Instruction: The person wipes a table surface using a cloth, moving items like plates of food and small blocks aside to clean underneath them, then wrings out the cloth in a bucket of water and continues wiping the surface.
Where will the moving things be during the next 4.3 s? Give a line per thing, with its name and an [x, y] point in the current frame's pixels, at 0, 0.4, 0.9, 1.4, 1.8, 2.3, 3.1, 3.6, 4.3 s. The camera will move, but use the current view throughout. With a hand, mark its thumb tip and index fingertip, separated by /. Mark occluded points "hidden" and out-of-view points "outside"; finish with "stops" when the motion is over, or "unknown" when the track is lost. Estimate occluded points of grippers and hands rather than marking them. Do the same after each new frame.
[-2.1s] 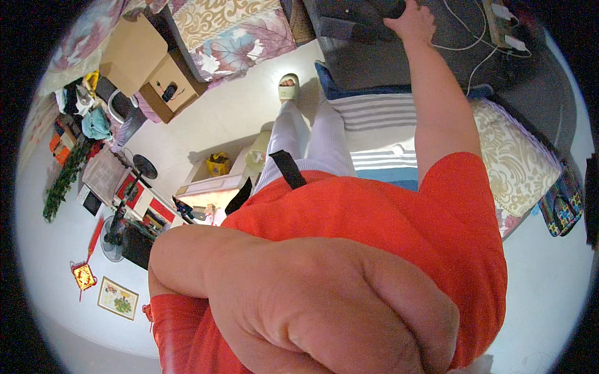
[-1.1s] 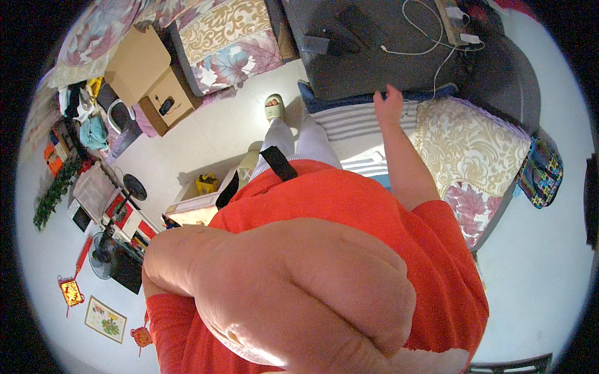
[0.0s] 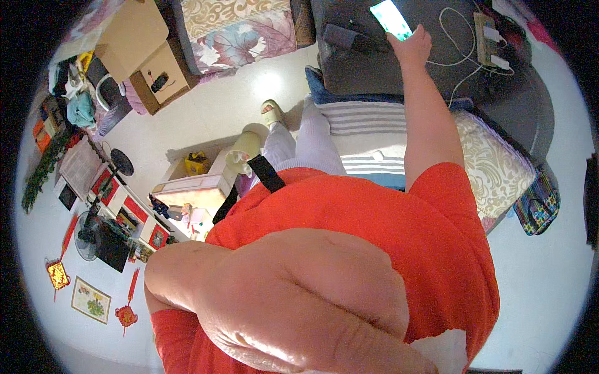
smartphone: [391, 20] [390, 22] [390, 23] [387, 18] [384, 18] [364, 7] [379, 19] stops
white tissue: [440, 352] [424, 357] [410, 339] [337, 326] [256, 317] [175, 360] [158, 367] [126, 330] [103, 295]
left hand: outside/[452, 356] outside/[402, 365] [326, 362]/[375, 344] [266, 351]/[311, 341] [196, 321]/[236, 323] [166, 361]/outside [160, 369]/[159, 371] [155, 355]/[152, 358] [105, 298]/[102, 293]
right hand: [390, 35]/[418, 26] [391, 44]/[416, 28] [385, 32]/[408, 17] [385, 35]/[407, 17] [384, 35]/[402, 10] [354, 12]/outside [252, 152]/[249, 133] [209, 149]/[202, 138] [107, 156]/[110, 150]

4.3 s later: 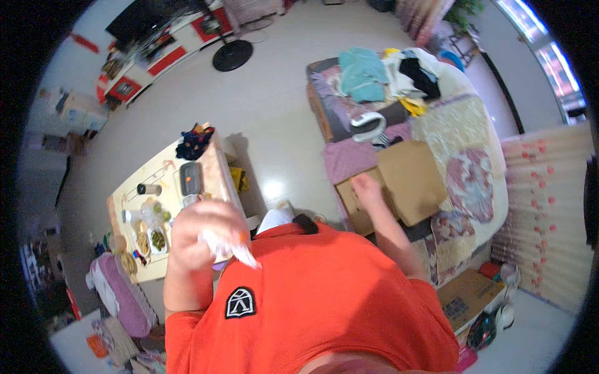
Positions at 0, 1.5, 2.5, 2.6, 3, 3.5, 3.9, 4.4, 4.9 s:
white tissue: [229, 247] outside outside outside outside outside outside hidden hidden
left hand: [221, 253]/[240, 245] outside outside outside outside outside outside/[459, 0] [485, 27]/[486, 30] [507, 54]/[508, 58]
right hand: [350, 181]/[352, 184] outside outside outside outside outside outside [510, 8]/[513, 10] [531, 31]/[532, 32]

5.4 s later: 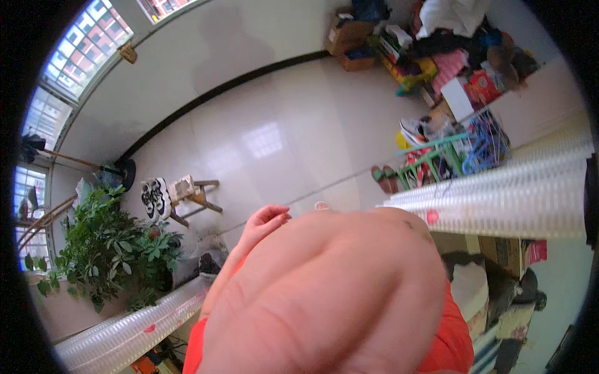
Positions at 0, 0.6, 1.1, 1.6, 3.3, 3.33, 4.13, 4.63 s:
white tissue: hidden [224, 39] [121, 57] [128, 81] [88, 101] [87, 102] [79, 100] [74, 98]
sliding mesh window screen: hidden hidden hidden [103, 37] [102, 50] [99, 50] [65, 75] hidden
sliding glass window pane: hidden hidden [58, 122] [58, 122] [58, 122] [58, 122] [52, 113] [51, 107]
left hand: [283, 215]/[287, 209] [232, 148]/[234, 144] [154, 110]/[155, 105] [123, 84]/[130, 82] [86, 97]/[87, 96] [85, 98]/[86, 96] [76, 99]/[71, 101] [77, 93]/[74, 96]
right hand: outside [242, 31]/[224, 23] [131, 46]/[126, 53] [129, 75]/[129, 74] [119, 22]/[126, 17] [118, 23]/[124, 19] [79, 79]/[77, 72] [79, 85]/[77, 78]

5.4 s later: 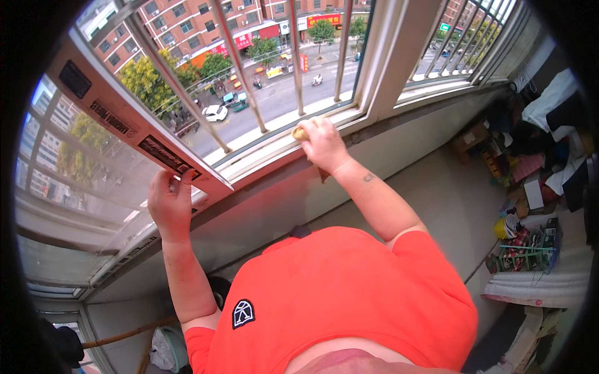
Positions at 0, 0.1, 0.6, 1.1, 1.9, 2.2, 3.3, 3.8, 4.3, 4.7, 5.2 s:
white tissue: [170, 185] [182, 174] hidden hidden hidden hidden hidden hidden hidden hidden [517, 180]
yellow cloth: [304, 137] [308, 140] [399, 208] [412, 236] [466, 268] [478, 273] [491, 228] [483, 235] [480, 239] [486, 253] [494, 281]
sliding glass window pane: [94, 168] [85, 165] [185, 57] [271, 37] [267, 54] [267, 54] [267, 54] [267, 54] [267, 54] [267, 54] hidden
sliding glass window pane: [515, 42] [515, 42] [515, 42] [515, 42] [515, 42] [515, 42] [513, 52] [481, 34] [477, 42] [354, 1] [354, 1]
left hand: [191, 172]/[178, 172] [199, 165]/[187, 165] [340, 90]/[330, 88] [386, 87]/[381, 83] [471, 184]/[479, 181] [495, 143]/[505, 146] [490, 73]/[488, 72] [468, 65]/[469, 65] [424, 62]/[422, 53] [465, 120]/[465, 116] [516, 180]/[520, 179]
right hand: [303, 140]/[305, 125] [312, 134]/[313, 120] [413, 195]/[408, 186] [438, 221]/[428, 215] [489, 266]/[481, 260] [496, 272]/[490, 268] [508, 229]/[502, 224] [501, 234]/[495, 230] [499, 236]/[493, 232] [505, 251]/[499, 245] [504, 286]/[504, 281]

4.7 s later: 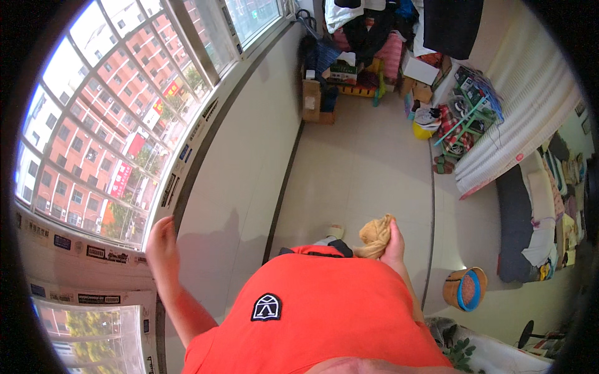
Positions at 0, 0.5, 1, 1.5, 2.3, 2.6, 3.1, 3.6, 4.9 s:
white tissue: hidden [338, 132] [447, 163] [500, 185] [541, 208] [547, 230] [555, 263] [556, 292] [566, 296]
yellow cloth: [375, 237] [425, 237] [465, 233] [509, 202] [533, 253] [528, 271] [540, 298] [543, 327] [566, 307]
left hand: [168, 227]/[168, 218] [337, 133]/[344, 125] [449, 164]/[451, 168] [495, 210]/[495, 211] [541, 207]/[542, 210] [547, 228]/[547, 232] [556, 262]/[555, 265] [558, 291]/[556, 294] [566, 300]/[564, 299]
right hand: [395, 221]/[382, 219] [440, 236]/[436, 229] [481, 238]/[478, 233] [511, 198]/[506, 199] [538, 258]/[534, 257] [532, 278]/[527, 278] [543, 307]/[540, 304] [545, 333]/[544, 329] [567, 308]/[566, 307]

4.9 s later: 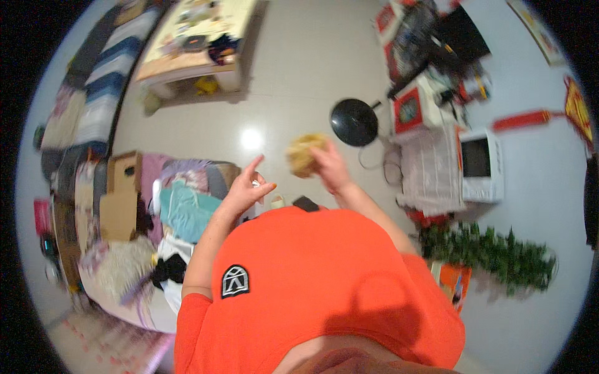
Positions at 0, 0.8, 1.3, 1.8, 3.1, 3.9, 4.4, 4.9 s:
yellow cloth: [305, 154] [248, 132] [281, 110] [284, 101] [288, 115] [288, 116] [285, 117] [283, 120]
black pedestal fan: [416, 47] [416, 47] [397, 56] [395, 50] [382, 60] stops
left hand: [270, 184]/[269, 173] [252, 135]/[251, 137] [282, 115]/[282, 119] [285, 105]/[281, 108] [291, 121]/[289, 125] [294, 120]/[285, 119] [290, 123]/[284, 123] [288, 123]/[280, 124]
right hand: [311, 152]/[307, 140] [413, 82]/[423, 84] [402, 70]/[407, 66] [401, 63]/[407, 63] [390, 97]/[382, 93] [387, 95]/[384, 94] [391, 96]/[388, 94] [386, 98]/[383, 98]

